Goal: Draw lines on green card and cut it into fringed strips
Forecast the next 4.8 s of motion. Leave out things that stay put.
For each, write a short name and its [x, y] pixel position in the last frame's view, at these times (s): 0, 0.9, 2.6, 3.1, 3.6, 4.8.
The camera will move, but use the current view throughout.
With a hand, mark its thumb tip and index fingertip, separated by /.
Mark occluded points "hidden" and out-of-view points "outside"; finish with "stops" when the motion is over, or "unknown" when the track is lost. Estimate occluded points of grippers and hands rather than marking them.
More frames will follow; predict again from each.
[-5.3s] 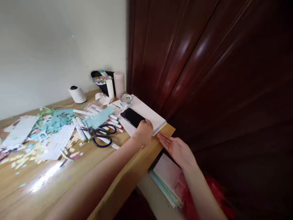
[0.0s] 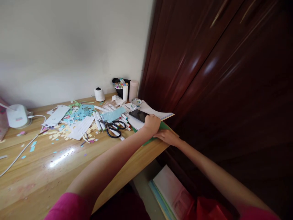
green card sheet: [157, 132] [153, 132] [149, 128] [107, 151] [50, 181] [50, 181]
green card sheet: hidden hidden [163, 168] [163, 168] [167, 150] [168, 147]
stack of coloured paper: [149, 115] [149, 115] hidden [148, 124] [148, 124] [149, 121]
right hand: [154, 136]/[151, 137] [154, 134]/[151, 136] [183, 121]/[183, 123] [182, 150]/[183, 156] [173, 159]/[176, 164] [171, 155]/[173, 156]

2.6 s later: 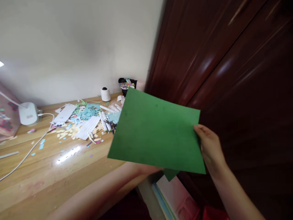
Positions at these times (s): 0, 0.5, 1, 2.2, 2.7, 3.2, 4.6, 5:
green card sheet: [158, 131] [114, 153] [58, 180] [58, 180] [58, 180] [58, 180] [18, 190] [64, 143]
green card sheet: [170, 174] [170, 174] [175, 156] [177, 152] [170, 140] [169, 141] hidden hidden
stack of coloured paper: hidden [155, 126] [155, 126] [157, 124] [156, 124] [153, 125] [118, 126] [118, 126]
right hand: [194, 126]/[193, 128] [191, 156]/[191, 162] [182, 165]/[184, 170] [180, 160]/[181, 162] [164, 141]/[169, 147] [166, 142]/[170, 151] [92, 156]/[95, 155] [95, 139]/[95, 131]

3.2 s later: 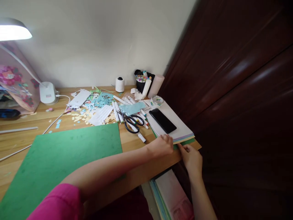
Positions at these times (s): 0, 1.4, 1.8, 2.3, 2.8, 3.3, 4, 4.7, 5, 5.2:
green card sheet: [69, 165] [35, 163] [79, 126] [68, 142] [81, 146] [97, 144] [95, 145] [84, 149] stops
stack of coloured paper: [169, 123] [135, 119] stops
left hand: [169, 144]/[168, 142] outside [41, 134]/[53, 130] [57, 131]/[68, 133] [71, 137]/[72, 152] [43, 138]/[50, 134] outside [75, 142]/[85, 136] [73, 146]/[83, 139] [74, 147]/[83, 139]
right hand: [178, 143]/[181, 153] [105, 143]/[106, 144] [108, 128]/[109, 119] [97, 163]/[77, 149] [96, 138]/[102, 134] [99, 137]/[108, 134] [96, 139]/[110, 135] [95, 141]/[97, 139] [95, 144]/[100, 140] [94, 144]/[100, 141]

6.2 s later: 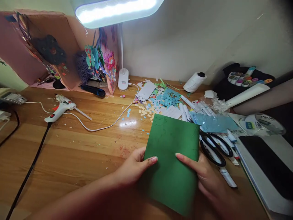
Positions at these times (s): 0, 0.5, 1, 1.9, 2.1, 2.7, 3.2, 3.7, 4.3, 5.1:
left hand: [160, 160]/[165, 153] [159, 158]/[164, 153] [158, 153]/[160, 151] [159, 157]/[160, 153] [160, 158]/[162, 153] [157, 159]/[162, 153] [159, 158]/[161, 156] [158, 156]/[158, 155] [159, 155]/[157, 154] [157, 153]/[158, 156]
right hand: [177, 152]/[172, 144] [176, 153]/[172, 144] [184, 144]/[177, 145] [193, 138]/[187, 133] [192, 138]/[187, 132] [191, 138]/[186, 131] [193, 138]/[186, 128] [198, 135]/[201, 148] [199, 136]/[204, 151] [188, 140]/[204, 155]

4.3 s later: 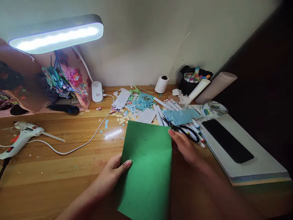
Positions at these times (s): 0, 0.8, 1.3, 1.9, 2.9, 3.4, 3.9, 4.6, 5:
green card sheet: [146, 166] [146, 163] [147, 162] [144, 154] [145, 138] [141, 134] [135, 133] [132, 130] [126, 160]
left hand: [135, 161]/[137, 160] [133, 159]/[137, 161] [132, 160]/[138, 162] [130, 155]/[136, 158] [132, 157]/[135, 161] [130, 154]/[130, 162] [127, 150]/[129, 156] [125, 148]/[127, 152] [103, 133]/[105, 131]
right hand: [167, 132]/[175, 144] [159, 139]/[175, 148] [160, 139]/[175, 148] [157, 142]/[164, 154] [159, 138]/[171, 147] [157, 141]/[167, 150] [154, 148]/[162, 156] [152, 149]/[161, 159] [155, 159]/[167, 167]

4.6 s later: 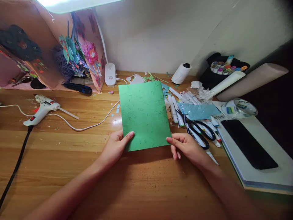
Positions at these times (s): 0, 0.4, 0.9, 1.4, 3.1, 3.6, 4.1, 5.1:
green card sheet: [145, 116] [136, 143] [128, 158] [133, 160] hidden [129, 141] [131, 145] [143, 179]
crumpled clear plastic wrapper: [204, 94] [204, 94] [204, 94] [204, 94] [191, 80] [157, 76] stops
left hand: [137, 132]/[137, 136] [116, 113]/[117, 113] [126, 127]/[121, 134] [133, 136]/[127, 142] unknown
right hand: [164, 137]/[172, 149] [167, 147]/[177, 157] [166, 162]/[174, 168] [153, 132]/[147, 134] [200, 82]/[193, 84] [126, 141]/[129, 139] [126, 137]/[131, 136] [147, 138]/[148, 144]

